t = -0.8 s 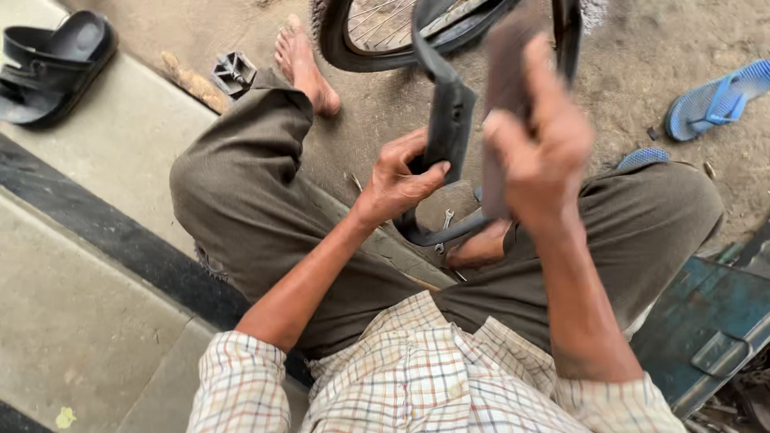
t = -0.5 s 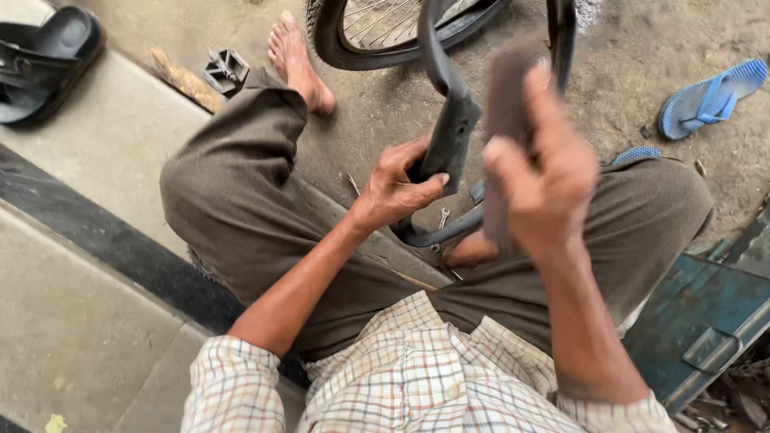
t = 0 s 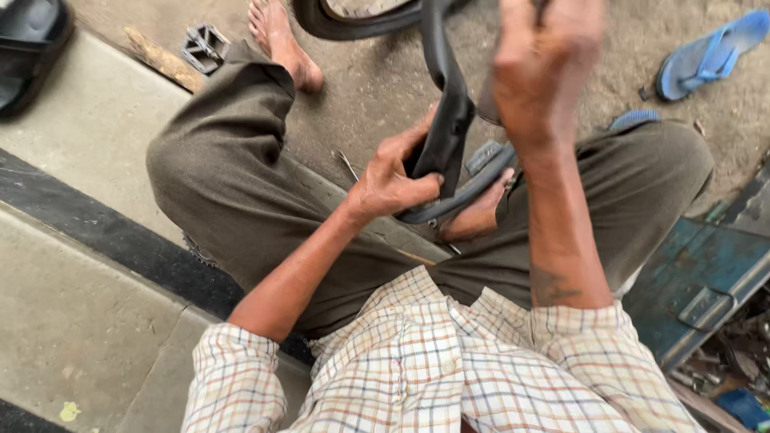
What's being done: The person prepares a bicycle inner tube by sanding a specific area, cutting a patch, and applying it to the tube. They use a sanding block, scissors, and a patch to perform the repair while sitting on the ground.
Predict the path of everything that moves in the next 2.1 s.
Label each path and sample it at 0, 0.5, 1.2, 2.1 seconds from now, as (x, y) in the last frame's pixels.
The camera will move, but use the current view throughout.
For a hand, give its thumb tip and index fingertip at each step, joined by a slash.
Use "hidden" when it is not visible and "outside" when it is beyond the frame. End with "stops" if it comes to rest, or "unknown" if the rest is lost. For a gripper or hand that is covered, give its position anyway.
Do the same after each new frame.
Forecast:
black bicycle inner tube: (452, 120) (440, 133) (391, 86) (656, 101)
dark brown sanding block: (505, 60) (462, 88) (583, 338) (533, 406)
left hand: (438, 180)/(447, 107) (425, 189)/(442, 124) (381, 105)/(388, 38) (596, 159)/(631, 52)
right hand: (506, 37)/(519, 24) (463, 55)/outside (571, 326)/(589, 316) (590, 382)/(599, 375)

